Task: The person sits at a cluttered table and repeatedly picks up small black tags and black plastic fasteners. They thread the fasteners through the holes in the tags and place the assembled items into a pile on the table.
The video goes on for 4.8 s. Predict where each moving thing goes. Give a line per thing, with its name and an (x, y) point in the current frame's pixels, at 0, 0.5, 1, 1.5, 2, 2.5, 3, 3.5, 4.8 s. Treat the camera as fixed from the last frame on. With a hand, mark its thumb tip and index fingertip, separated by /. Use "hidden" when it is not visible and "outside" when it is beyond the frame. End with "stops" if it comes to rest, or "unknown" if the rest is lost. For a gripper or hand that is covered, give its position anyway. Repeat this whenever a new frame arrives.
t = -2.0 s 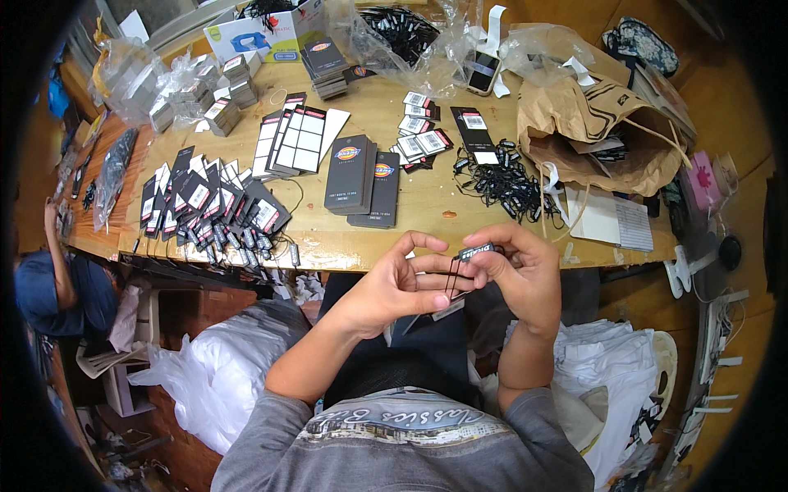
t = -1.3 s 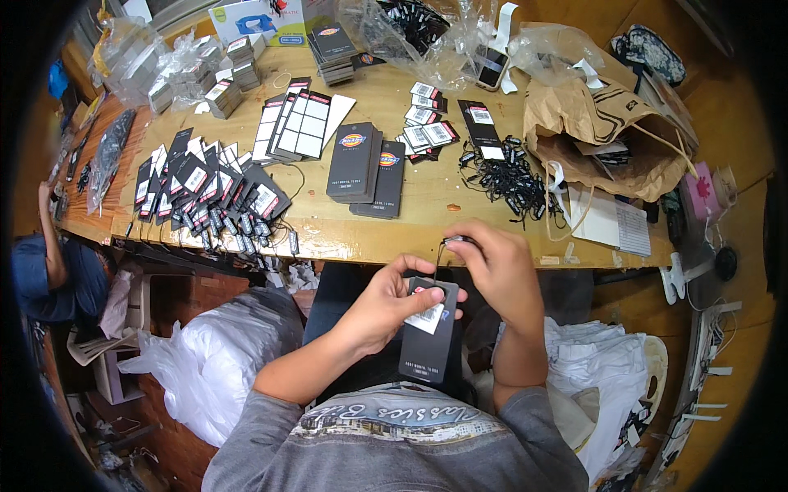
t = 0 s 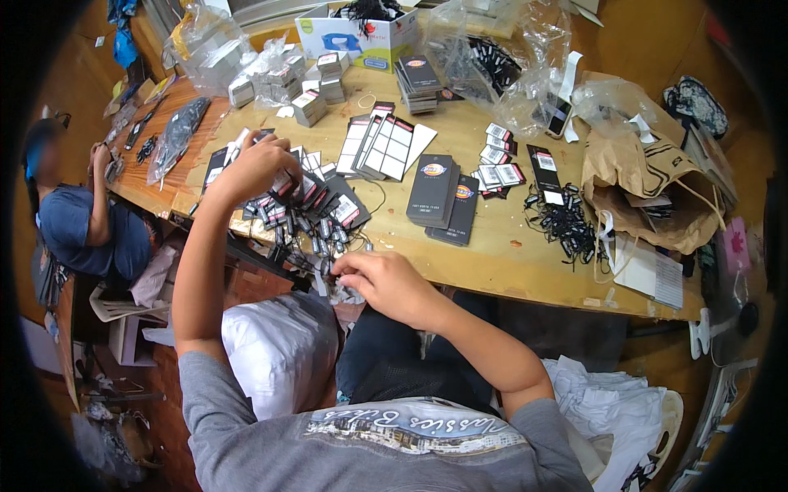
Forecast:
black Dickies tag: (430, 187) (429, 190) (436, 174) (442, 156) (435, 204) (450, 225) (467, 240) (467, 254) (489, 302)
white grid tag: (390, 148) (391, 152) (401, 135) (435, 204) (433, 258) (446, 271) (463, 284) (460, 297) (457, 329)
small barcode tag: hidden hidden hidden (510, 174) (504, 174) (510, 180) (468, 222) (469, 237) (496, 291)
black cord fastener: hidden hidden hidden hidden hidden hidden hidden (532, 170) (568, 173)
left hand: (272, 171)/(298, 173) (399, 158)/(402, 119) (399, 105)/(394, 91) (440, 121)/(438, 120) (425, 163)/(434, 157) (440, 191)/(445, 184) (460, 204)/(462, 192) (462, 219)/(466, 208) (501, 274)/(505, 264)
right hand: (353, 271)/(349, 267) (431, 199)/(443, 157) (445, 144)/(449, 135) (499, 134)/(507, 139) (513, 171)/(528, 166) (517, 167)/(521, 159) (542, 198)/(539, 192) (533, 170)/(533, 170) (601, 132)/(595, 124)

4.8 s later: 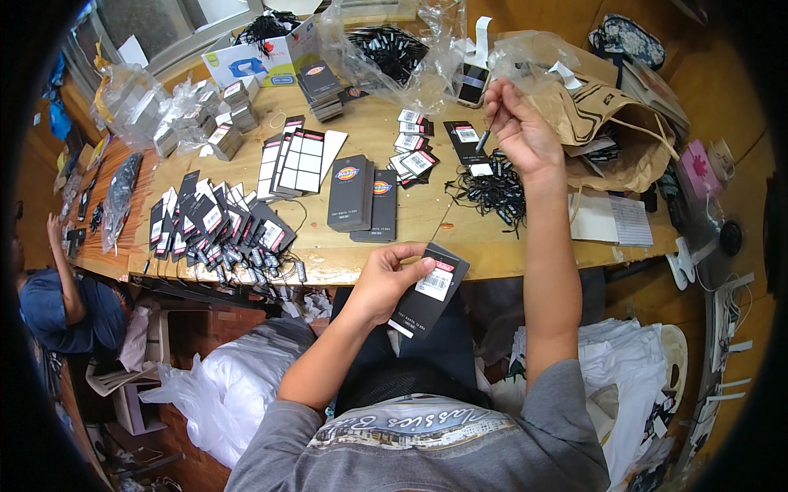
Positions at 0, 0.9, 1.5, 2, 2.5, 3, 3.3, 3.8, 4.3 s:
black Dickies tag: (428, 293) (417, 243) (392, 233) (398, 232) (407, 227) (416, 228) (418, 225) (416, 238) (420, 234)
white grid tag: (401, 327) (423, 289) hidden hidden hidden (385, 237) (395, 237) (401, 233) (411, 237)
small barcode tag: (435, 279) (413, 219) (424, 219) (425, 217) (426, 223) (425, 232) hidden hidden hidden
black cord fastener: (483, 140) (462, 206) (445, 256) (445, 261) (441, 264) (437, 270) (437, 271) (435, 272) hidden
left hand: (434, 261)/(438, 249) (411, 225)/(404, 202) (411, 232)/(398, 217) (408, 231)/(401, 214) (415, 237)/(411, 214) (404, 237)/(400, 217) (405, 241)/(405, 220) (396, 233)/(402, 218) (400, 246)/(406, 226)
right hand: (510, 89)/(502, 82) (425, 216)/(425, 211) (437, 217)/(444, 217) (441, 218)/(445, 217) (438, 210)/(442, 211) (442, 222)/(450, 219) (442, 225)/(447, 221) (434, 232)/(445, 227) (433, 238)/(441, 233)

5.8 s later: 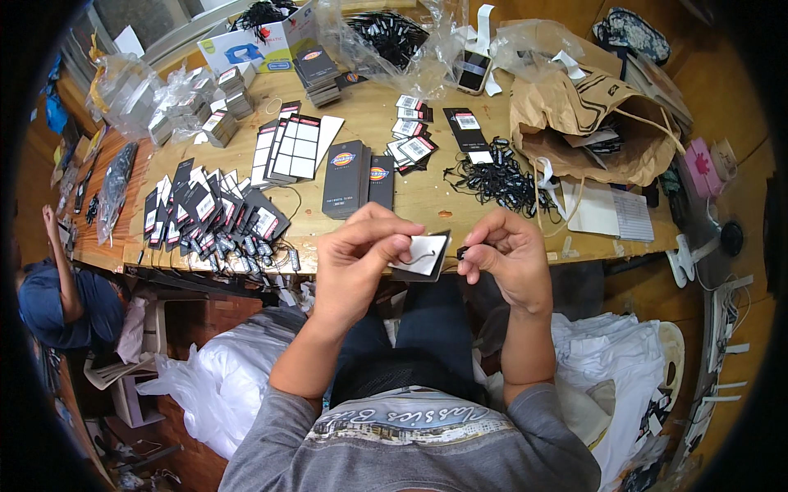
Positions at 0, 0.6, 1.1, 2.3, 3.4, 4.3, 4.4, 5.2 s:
black Dickies tag: (421, 261) hidden hidden (435, 326) (187, 254) hidden hidden hidden
white grid tag: (419, 256) (391, 269) (393, 270) (432, 368) hidden hidden hidden hidden
black cord fastener: (464, 252) (450, 247) (453, 244) (433, 253) (266, 285) hidden hidden hidden
black Dickies tag: (343, 176) (343, 176) (343, 176) (343, 176) (343, 176) (346, 171) (345, 169) (345, 158)
white grid tag: (299, 146) (299, 146) (299, 146) (299, 146) (299, 146) (298, 144) (296, 139) (348, 216)
left hand: (404, 241)/(415, 224) (431, 256)/(430, 216) (434, 256)/(433, 215) (433, 291)/(448, 283) (184, 249)/(193, 241) (306, 134)/(303, 99) (304, 127)/(301, 95) (337, 129)/(338, 124)
right hand: (470, 244)/(469, 241) (463, 240)/(456, 234) (465, 230)/(454, 228) (438, 246)/(440, 239) (280, 284)/(275, 275) (350, 169)/(359, 129) (347, 164)/(357, 125) (414, 158)/(437, 144)

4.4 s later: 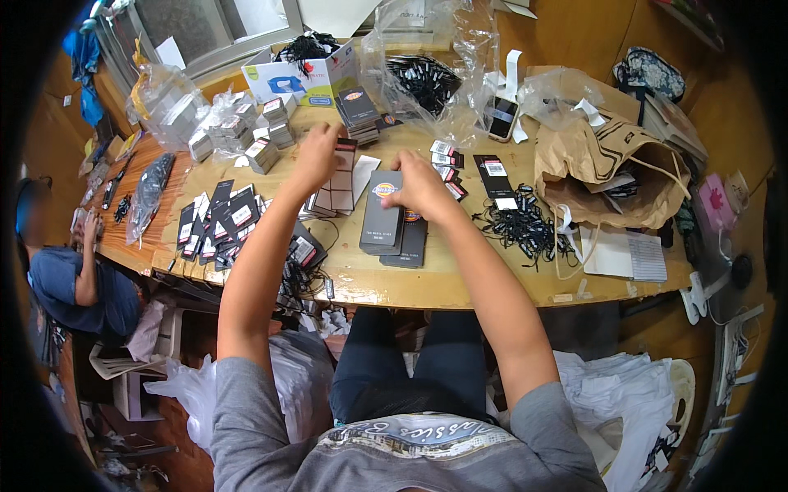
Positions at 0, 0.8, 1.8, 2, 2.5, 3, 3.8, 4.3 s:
black Dickies tag: (382, 208) (385, 199) (418, 240) (426, 244) (463, 267) (398, 290) (388, 306) (402, 298)
white grid tag: (337, 176) (386, 253) (405, 285) (413, 286) (442, 303) (362, 314) (370, 330) (386, 325)
small barcode tag: hidden (443, 192) (428, 227) (435, 232) (470, 261) (410, 292) (397, 308) (413, 295)
black cord fastener: hidden hidden hidden (490, 169) (500, 155) (439, 261) (436, 263) (437, 256)
left hand: (344, 164)/(342, 133) (379, 172)/(379, 167) (416, 212)/(415, 202) (422, 218)/(425, 205) (470, 241)/(486, 226) (407, 277)/(418, 263) (391, 295)/(395, 280) (409, 284)/(414, 274)
right hand: (383, 203)/(394, 167) (445, 201)/(466, 189) (492, 210)/(487, 200) (496, 162)/(492, 161) (495, 126)/(487, 129) (484, 182)/(482, 176) (426, 241)/(430, 233) (435, 209)/(435, 201)

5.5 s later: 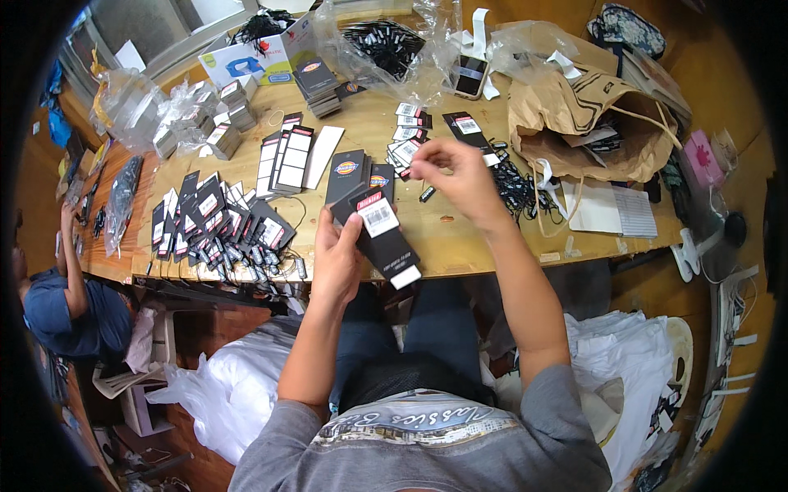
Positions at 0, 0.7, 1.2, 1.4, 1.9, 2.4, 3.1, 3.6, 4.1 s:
black Dickies tag: (380, 237) (378, 198) (401, 208) (404, 193) (411, 194) (415, 211) (413, 211) (415, 219) (407, 252)
white grid tag: (405, 277) hidden hidden hidden (381, 220) (389, 222) (405, 203) (408, 225) (404, 260)
small barcode tag: (377, 215) (408, 193) (416, 194) (419, 196) hidden hidden hidden hidden hidden
black cord fastener: (427, 193) (430, 218) (432, 229) (436, 230) (434, 226) hidden hidden (427, 228) (426, 235)
left hand: (361, 212)/(360, 198) (398, 197)/(378, 171) (404, 209)/(404, 190) (405, 211)/(411, 177) (394, 215)/(393, 183) (399, 224)/(400, 192) (395, 210)/(394, 193) (403, 221)/(404, 202) (403, 211)/(404, 200)
right hand: (413, 173)/(413, 163) (423, 185)/(424, 183) (423, 187)/(428, 188) (426, 183)/(430, 183) (434, 196)/(435, 192) (431, 196)/(441, 195) (426, 209)/(434, 206) (430, 207)/(438, 206) (426, 215)/(432, 209)

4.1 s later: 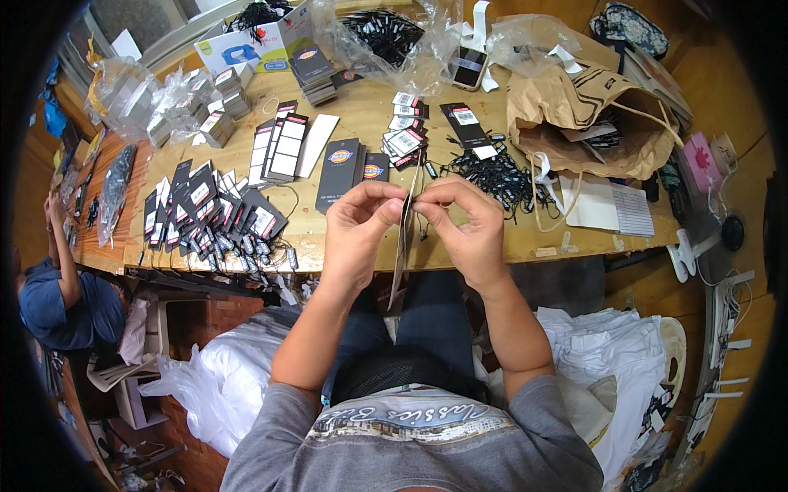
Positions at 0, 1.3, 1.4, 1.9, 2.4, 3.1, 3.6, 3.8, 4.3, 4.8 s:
black Dickies tag: (401, 244) (425, 259) (421, 268) (428, 282) (436, 297) (412, 321) (401, 313) (333, 305) (175, 184) hidden
white grid tag: (398, 251) hidden hidden (390, 253) (431, 301) (401, 356) (376, 344) (272, 294) hidden hidden
small barcode tag: hidden hidden hidden hidden hidden (419, 304) (407, 297) (345, 305) hidden hidden
black cord fastener: (421, 226) (451, 237) (450, 236) (450, 241) (473, 255) hidden hidden hidden hidden hidden
left hand: (398, 201)/(400, 190) (417, 228)/(420, 209) (420, 234)/(419, 210) (428, 235)/(420, 215) (386, 243)/(455, 235) (423, 299)/(427, 291) (405, 295)/(408, 281) (327, 310)/(347, 287) (172, 185)/(183, 171) (299, 147)/(298, 109)
right hand: (421, 206)/(428, 200) (461, 235)/(465, 223) (460, 233)/(463, 224) (460, 239)/(461, 228) (475, 245)/(486, 235) (417, 270)/(408, 256) (427, 256)/(418, 246) (376, 284)/(380, 267) (269, 234)/(267, 222) (348, 177)/(348, 136)

